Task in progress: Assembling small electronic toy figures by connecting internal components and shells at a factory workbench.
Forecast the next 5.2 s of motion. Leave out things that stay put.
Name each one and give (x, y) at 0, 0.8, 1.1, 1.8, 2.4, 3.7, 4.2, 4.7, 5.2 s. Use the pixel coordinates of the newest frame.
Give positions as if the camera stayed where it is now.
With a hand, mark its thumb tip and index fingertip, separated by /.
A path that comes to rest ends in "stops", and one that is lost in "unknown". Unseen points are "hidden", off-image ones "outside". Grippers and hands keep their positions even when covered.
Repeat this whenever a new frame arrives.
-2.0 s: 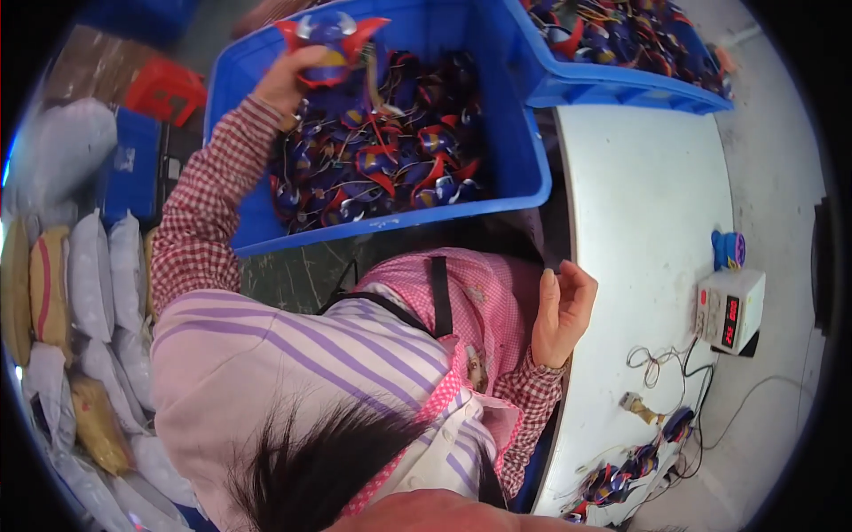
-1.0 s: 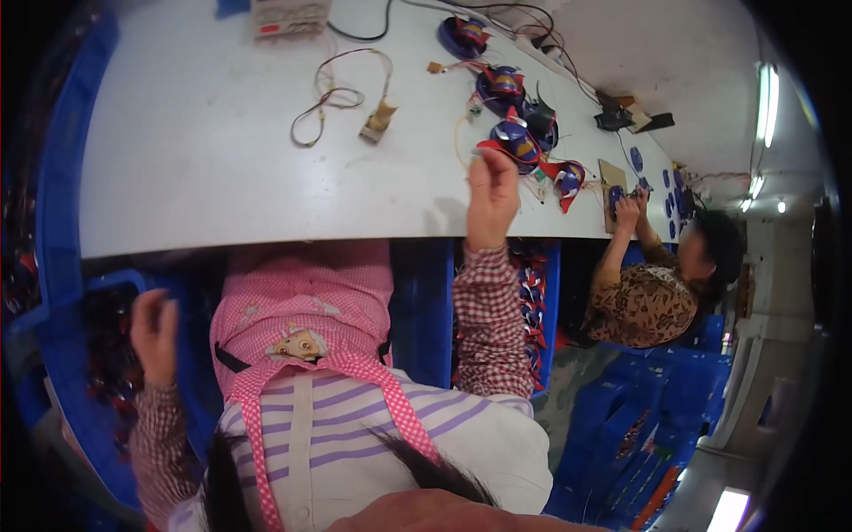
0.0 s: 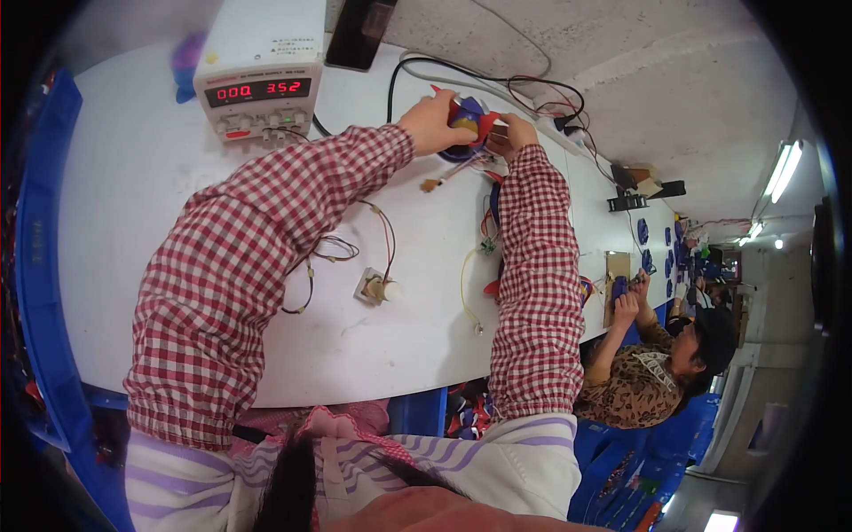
purple horned toy head with red cape: (465, 122) (436, 98) (541, 36) (108, 514) (127, 264) (117, 300) stops
round blue battery base: (458, 145) (446, 135) (592, 101) (454, 385) (301, 332) (295, 332) (296, 329) (293, 350) (293, 350)
wired battery test plug with handle: (375, 287) (375, 287) (375, 287) (375, 287) (375, 287) (303, 343) (294, 353) (294, 360) (294, 360)
green circuit board with wires: hidden hidden hidden (225, 500) (157, 330) (150, 355) stops
left hand: (470, 137)/(453, 97) (457, 118)/(431, 70) (570, 96)/(534, 12) unknown
right hand: (504, 115)/(492, 117) (481, 121)/(480, 119) (588, 115)/(588, 112) (496, 368)/(493, 354) (335, 338)/(342, 330) (305, 343)/(307, 330) (300, 350)/(300, 338) (331, 381)/(343, 355) (183, 391)/(178, 362)

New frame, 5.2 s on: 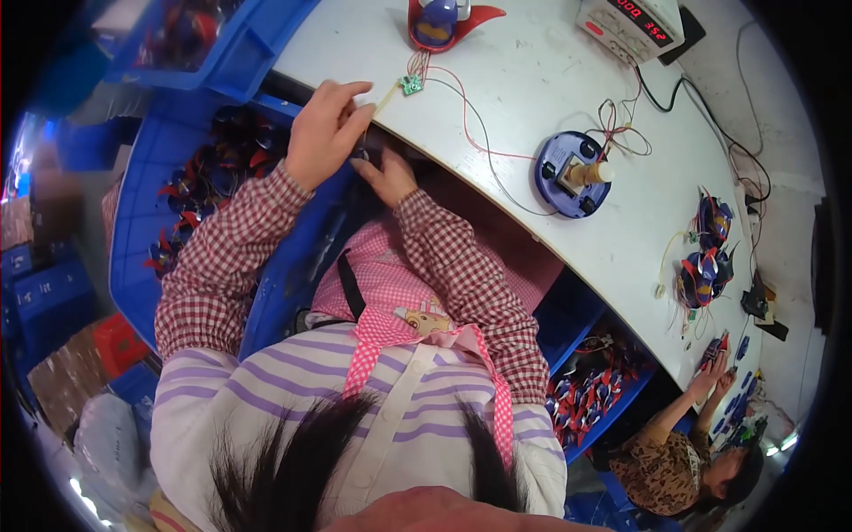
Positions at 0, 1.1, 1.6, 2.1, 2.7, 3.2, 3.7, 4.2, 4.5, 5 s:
purple horned toy head with red cape: (438, 23) (438, 23) (439, 16) (448, 13) (459, 11) (466, 38) (483, 47) (465, 59) stops
green circuit board with wires: (411, 84) (420, 74) (425, 83) (428, 83) (435, 81) (435, 102) (435, 106) (445, 116) (453, 124) (455, 129)
left hand: (367, 114)/(367, 87) (421, 75)/(412, 71) (413, 2)/(406, 15) (461, 4)/outside (471, 17)/outside (462, 64)/(451, 28) (393, 62)/(399, 48) (359, 94)/(377, 86) (383, 125)/(401, 110) (391, 146)/(401, 135)
right hand: (357, 166)/(370, 143) (392, 177)/(385, 173) (397, 183)/(390, 180) (392, 186)/(385, 184) (400, 190)/(390, 186) (420, 217)/(433, 187) (462, 75)/(463, 53) (443, 91)/(446, 70) (402, 149)/(409, 128) (396, 166)/(411, 151)

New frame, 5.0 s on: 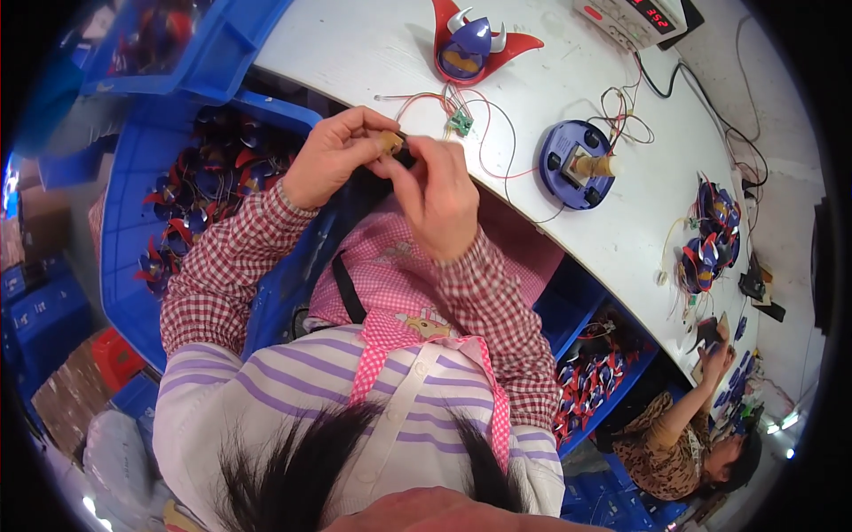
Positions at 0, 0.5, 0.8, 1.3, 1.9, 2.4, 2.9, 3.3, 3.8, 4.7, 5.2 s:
green circuit board with wires: (459, 122) (459, 122) (462, 123) (465, 121) (456, 125) (458, 123) (455, 120) (462, 123) (466, 110) (473, 112) (469, 104)
left hand: (388, 141)/(398, 128) (384, 134)/(388, 121) (384, 135)/(388, 118) (387, 135)/(389, 121) (389, 140)/(393, 127) (390, 139)/(394, 125) (390, 137)/(394, 124) (393, 123)/(397, 110) (402, 123)/(405, 111) (404, 126)/(408, 113) (423, 114)/(426, 104)
right hand: (395, 162)/(410, 146) (407, 186)/(413, 177) (403, 208)/(398, 198) (479, 179)/(491, 128) (470, 176)/(473, 129) (470, 175)/(470, 128) (469, 171)/(471, 127) (485, 142)/(492, 112) (470, 120)/(481, 113) (473, 120)/(485, 115) (476, 112)/(484, 108)

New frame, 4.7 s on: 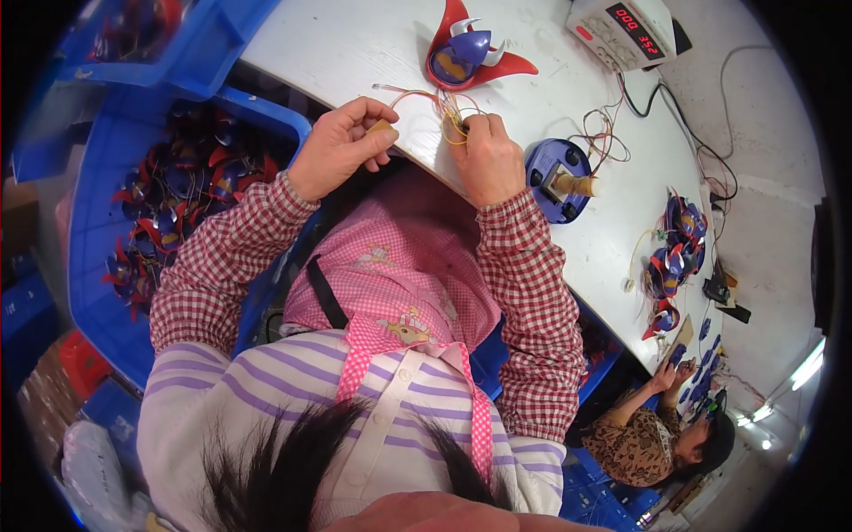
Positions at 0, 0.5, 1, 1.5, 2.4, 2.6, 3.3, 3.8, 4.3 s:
green circuit board with wires: (461, 125) (458, 117) (447, 124) (442, 132) (498, 148) (499, 146) (480, 140) stops
left hand: (393, 136)/(396, 122) (414, 125)/(417, 115) (439, 116)/(438, 117) (441, 112)/(441, 119) (373, 141)/(381, 135) (390, 152)/(403, 146) (412, 182)/(420, 176) (414, 179)/(420, 175) unknown
right hand: (458, 132)/(470, 127) (463, 125)/(471, 121) (447, 136)/(458, 123) (442, 147)/(453, 130) (441, 208)/(438, 192) (421, 208)/(420, 193) (424, 199)/(429, 190) stops

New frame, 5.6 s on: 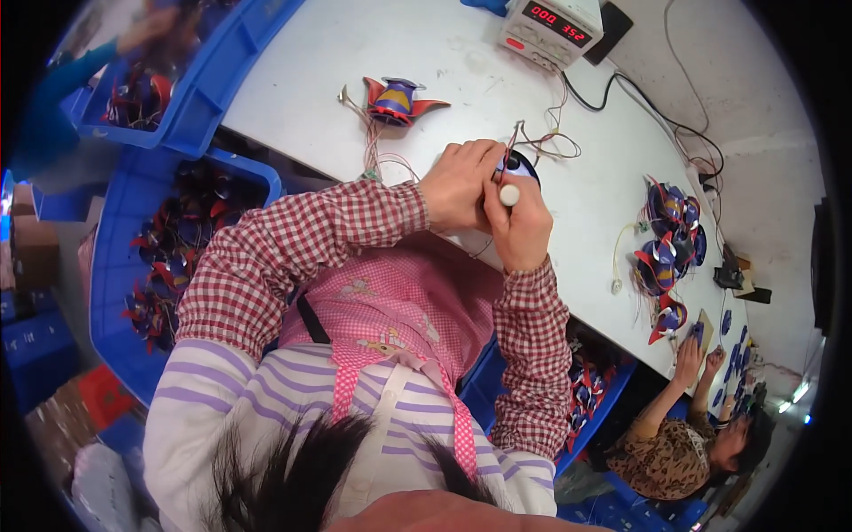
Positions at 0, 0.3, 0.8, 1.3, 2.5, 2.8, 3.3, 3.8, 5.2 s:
purple horned toy head with red cape: (394, 102) (394, 102) (395, 100) (384, 108) (470, 177) (164, 204) (206, 345) hidden hidden
round blue battery base: (513, 176) (497, 190) (493, 187) (493, 187) (478, 201) (194, 197) hidden hidden hidden
wired battery test plug with handle: (507, 193) (580, 193) (573, 198) stops
green circuit board with wires: (371, 174) (371, 174) (371, 174) (387, 183) hidden hidden hidden hidden hidden
purple horned toy head with red cape: hidden hidden hidden hidden hidden hidden hidden (612, 237) (631, 305)
left hand: (493, 225)/(506, 148) (488, 211)/(487, 133) (411, 106)/(361, 71) (387, 130)/(373, 99) (458, 218)/(463, 158) (178, 262)/(152, 185) (203, 368)/(193, 338) (232, 392)/(231, 370) (596, 298)/(639, 276)
right hand: (491, 188)/(503, 179) (574, 179)/(578, 176) (425, 190)/(452, 163) (387, 191)/(406, 172) (520, 199)/(536, 166) (376, 193)/(366, 158) (345, 234)/(341, 220) (331, 260)/(331, 240) (669, 281)/(666, 279)

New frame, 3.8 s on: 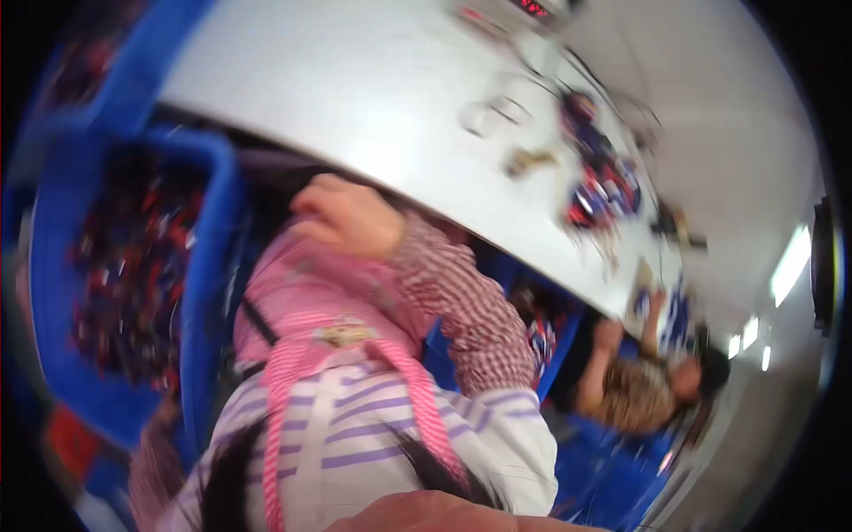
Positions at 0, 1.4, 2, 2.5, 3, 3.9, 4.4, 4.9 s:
wired battery test plug with handle: (528, 161) (528, 161) (528, 161) (528, 161) (542, 170) (489, 157) (482, 154) (476, 150)
purple horned toy head with red cape: (588, 203) (598, 264) (428, 108) (332, 28) (340, 24) stops
round blue battery base: hidden (612, 234) (553, 237) (460, 151) (467, 151) stops
green circuit board with wires: hidden hidden (383, 258) (297, 79) (300, 79) stops
left hand: (193, 387)/(188, 363) (561, 258)/(600, 239) (379, 85)/(462, 78) (301, 20)/(351, 14) (410, 91)/(424, 64) (450, 129)/(452, 117) (450, 124)/(454, 109) (250, 135)/(254, 121)
right hand: (310, 226)/(309, 205) (621, 245)/(617, 244) (579, 247)/(574, 240) (490, 160)/(487, 162) (544, 167)/(569, 167) (480, 158)/(493, 148) (475, 154)/(482, 146) (396, 166)/(398, 148)

